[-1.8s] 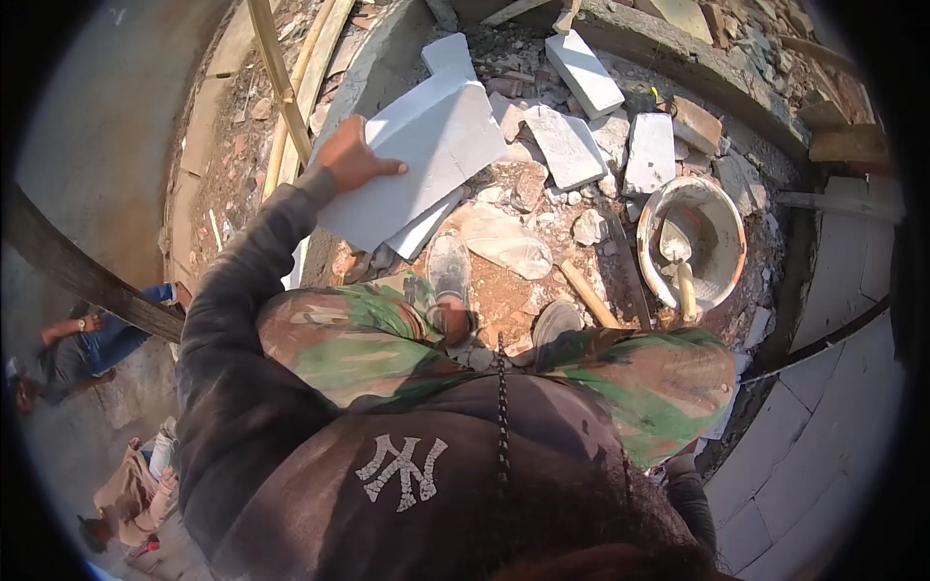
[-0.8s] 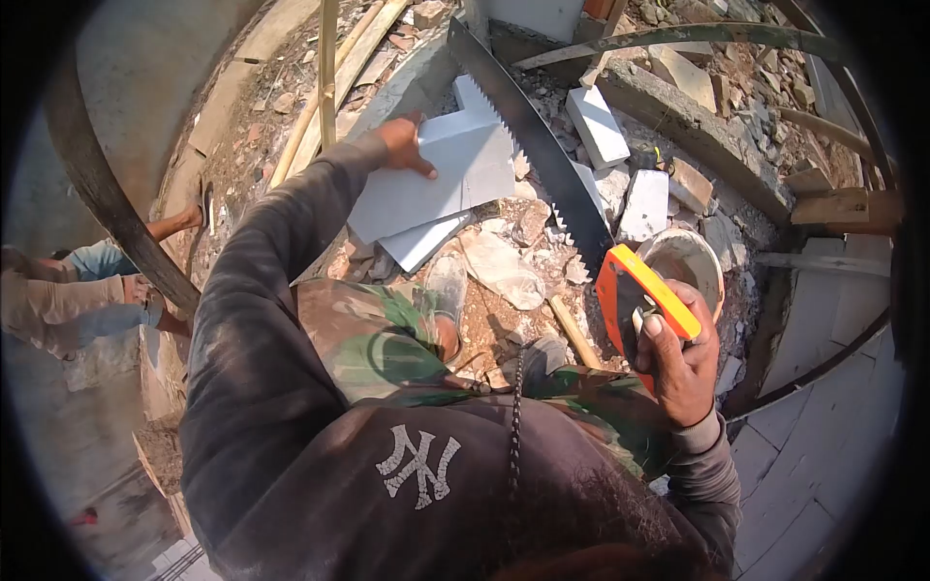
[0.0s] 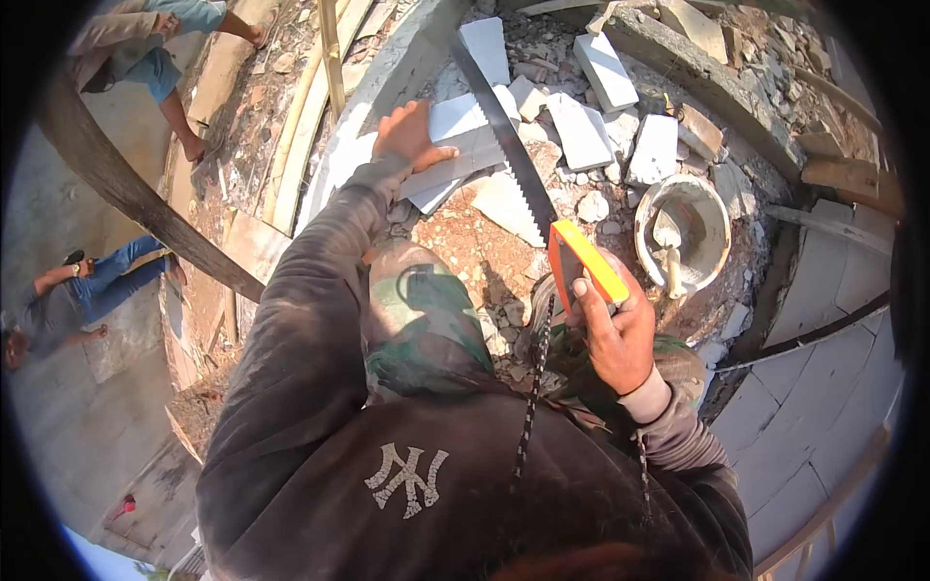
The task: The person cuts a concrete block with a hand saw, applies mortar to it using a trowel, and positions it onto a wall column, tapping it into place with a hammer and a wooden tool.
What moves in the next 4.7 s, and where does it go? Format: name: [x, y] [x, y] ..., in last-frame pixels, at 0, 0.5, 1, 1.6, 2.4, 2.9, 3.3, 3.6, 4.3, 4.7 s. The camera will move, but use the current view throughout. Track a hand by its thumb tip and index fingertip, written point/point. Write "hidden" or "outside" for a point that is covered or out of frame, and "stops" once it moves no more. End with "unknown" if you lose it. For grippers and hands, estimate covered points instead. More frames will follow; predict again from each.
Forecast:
hand saw with orange-yellow handle: [535, 196] [498, 226] [498, 221] [485, 215] [490, 237] [472, 212] [449, 183] [444, 171] [479, 244] [469, 235]
left hand: [456, 152]/[429, 110] [447, 136]/[421, 95] [447, 132]/[421, 93] [448, 137]/[427, 101] stops
right hand: [584, 284]/[584, 254] [541, 315]/[549, 287] [540, 317]/[549, 286] [530, 293]/[536, 273] [536, 314]/[538, 306] [527, 311]/[541, 267] [504, 237]/[513, 202] [503, 206]/[508, 180] [537, 299]/[545, 259] [529, 302]/[537, 266]

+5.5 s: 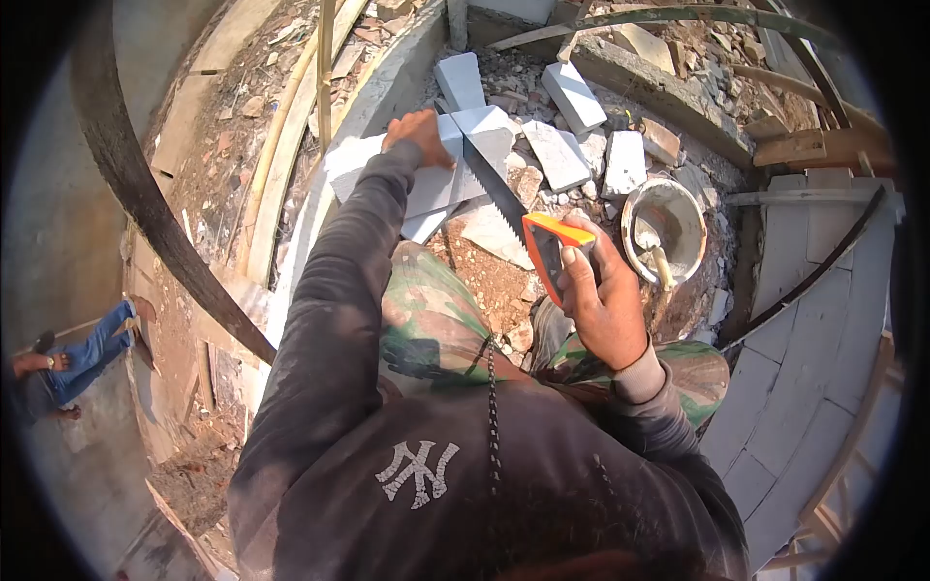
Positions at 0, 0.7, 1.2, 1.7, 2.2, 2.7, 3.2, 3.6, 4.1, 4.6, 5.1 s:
large white concrete block: [423, 174] [422, 175] [423, 178] [420, 173] [433, 159] [425, 162] [430, 157] [430, 158] [431, 157] [425, 162] [408, 188]
hand saw with orange-yellow handle: [516, 215] [502, 204] [498, 202] [499, 218] [529, 221] [530, 218] [549, 251] [552, 256] [556, 266] [558, 281] [533, 262]
left hand: [451, 162]/[430, 125] [452, 169]/[434, 130] [455, 168]/[434, 131] [456, 170]/[433, 128] [483, 155]/[463, 113] [478, 162]/[461, 118] [477, 156]/[462, 111] [475, 157]/[461, 111] [477, 152]/[462, 105] [466, 151]/[444, 108] [464, 183]/[438, 143]
right hand: [567, 250]/[568, 225] [537, 225]/[541, 204] [527, 219]/[532, 201] [526, 246]/[535, 225] [568, 256]/[574, 235] [566, 248]/[570, 231] [582, 288]/[588, 266] [584, 292]/[586, 270] [588, 299]/[589, 279] [599, 334]/[601, 316] [563, 313]/[564, 282]

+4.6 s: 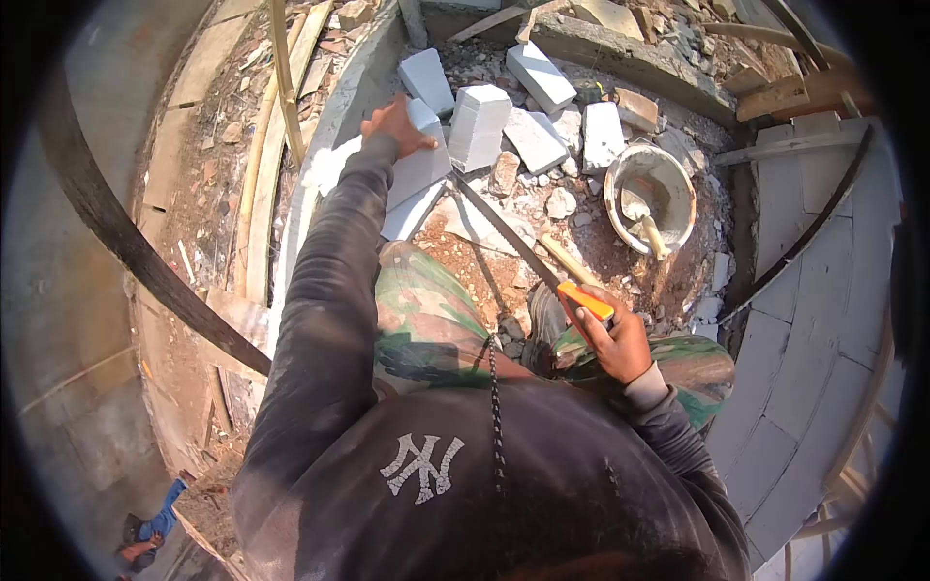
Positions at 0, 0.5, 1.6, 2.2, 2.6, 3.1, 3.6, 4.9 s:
large white concrete block: [401, 163] [386, 191] [393, 173] [382, 189] [382, 189] [382, 189] hidden hidden
hand saw with orange-yellow handle: [538, 263] [511, 248] [477, 196] [477, 196] [477, 196] [477, 196] [477, 196] hidden
mortar bucket: [650, 198] [650, 198] [650, 198] [652, 201] [701, 184] hidden hidden hidden
trowel with wooden handle: [644, 219] [644, 219] [630, 206] [654, 227] [728, 261] hidden hidden hidden
left hand: [432, 146]/[406, 107] [434, 178]/[403, 142] [445, 181]/[391, 128] [622, 197]/[614, 203] [649, 209]/[643, 176] unknown
right hand: [584, 313]/[586, 294] [544, 296]/[542, 263] [630, 219]/[639, 210] [678, 263]/[672, 259] [738, 285]/[739, 262] unknown

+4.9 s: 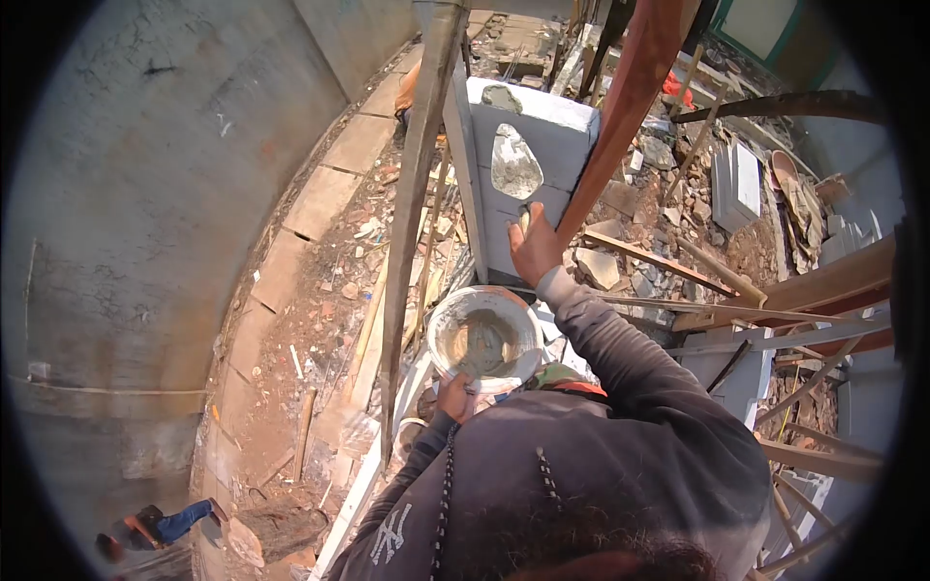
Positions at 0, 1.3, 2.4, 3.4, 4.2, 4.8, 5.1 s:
mortar bucket: [484, 338] [484, 334] [482, 338] [484, 330] [486, 334] [477, 343] [473, 324]
trowel with wooden handle: [517, 174] [538, 175] [572, 163] [517, 120] [584, 167] [565, 198] [525, 316]
left hand: [465, 378]/[471, 375] [466, 369]/[475, 370] [462, 376]/[468, 380] [473, 373]/[472, 373] [472, 371]/[474, 375] [466, 383]/[463, 379] [459, 364]/[463, 353]
right hand: [513, 222]/[528, 203] [535, 220]/[541, 213] [549, 194]/[549, 201] [501, 149]/[502, 157] [572, 205]/[572, 210] [540, 237]/[542, 239] [548, 342]/[545, 341]

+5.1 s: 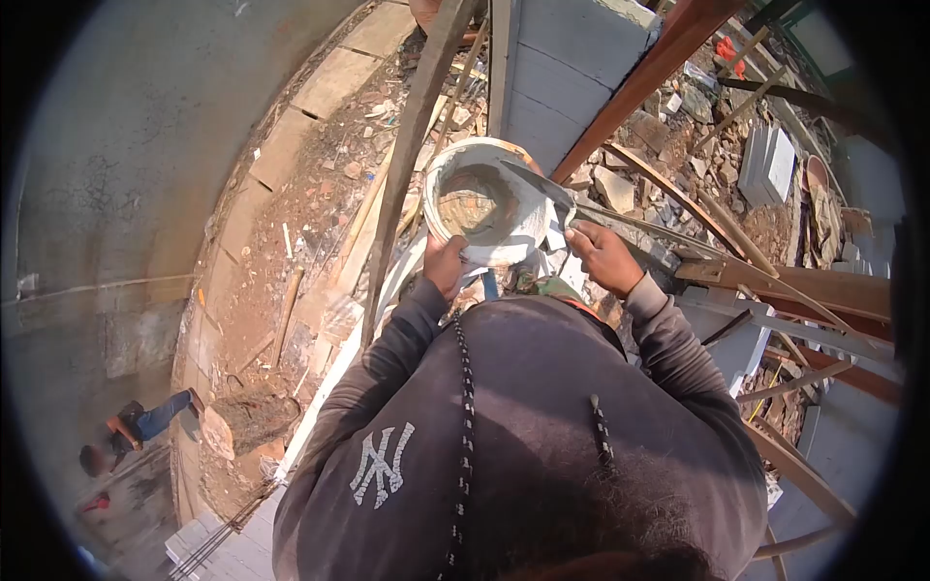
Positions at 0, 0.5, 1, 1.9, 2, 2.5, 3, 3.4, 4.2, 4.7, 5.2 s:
mortar bucket: [484, 200] [503, 200] [508, 195] [517, 217] [522, 218] [564, 215] [616, 184] [640, 175] [534, 252] [535, 246] [535, 263]
trowel with wooden handle: [546, 196] [506, 225] [528, 194] [551, 194] [525, 214] [590, 207] [600, 198] [629, 193] [567, 269] [569, 274] [559, 272]
left hand: [462, 241]/[467, 232] [468, 249]/[463, 239] [466, 250]/[459, 224] [454, 261]/[453, 227] [460, 267]/[459, 231] [502, 266]/[502, 228] [565, 239]/[560, 203] [592, 238]/[582, 193] [518, 295]/[516, 285] [522, 264]/[517, 263] [469, 276]/[460, 250]
right hand: [568, 230]/[563, 230] [524, 257]/[528, 242] [521, 245]/[535, 227] [532, 257]/[543, 233] [531, 266]/[543, 245] [565, 269]/[581, 251] [591, 240]/[606, 235] [608, 234]/[616, 227] [587, 303]/[578, 299] [574, 298]/[572, 299] [561, 291]/[559, 294]

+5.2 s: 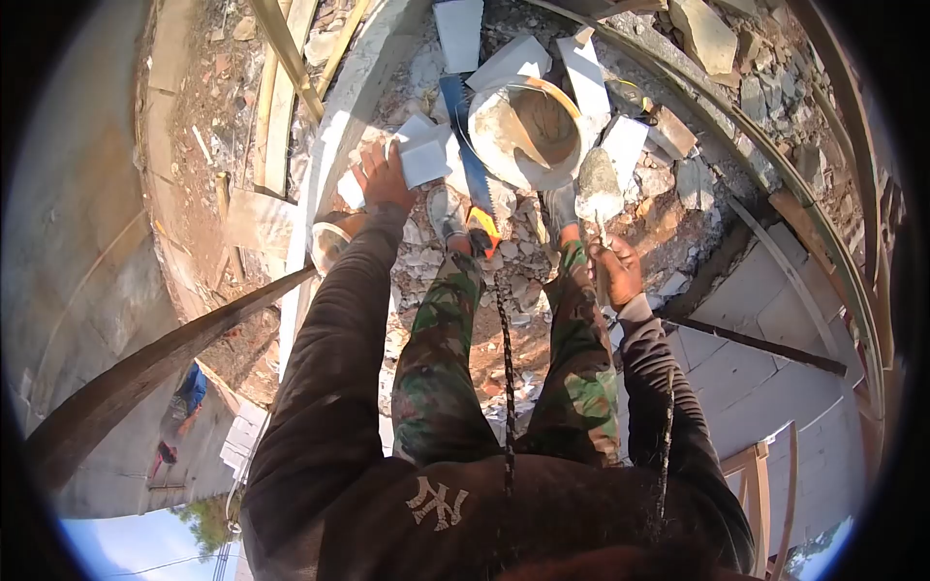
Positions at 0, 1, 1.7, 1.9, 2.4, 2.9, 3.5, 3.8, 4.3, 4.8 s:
large white concrete block: [398, 164] [467, 554] hidden hidden hidden hidden hidden hidden hidden hidden
trowel with wooden handle: [599, 200] outside outside outside outside hidden hidden hidden outside outside
left hand: [420, 182]/[394, 139] [321, 490]/[423, 488] outside outside outside outside outside outside outside outside
right hand: [596, 246]/[593, 250] outside outside outside unknown

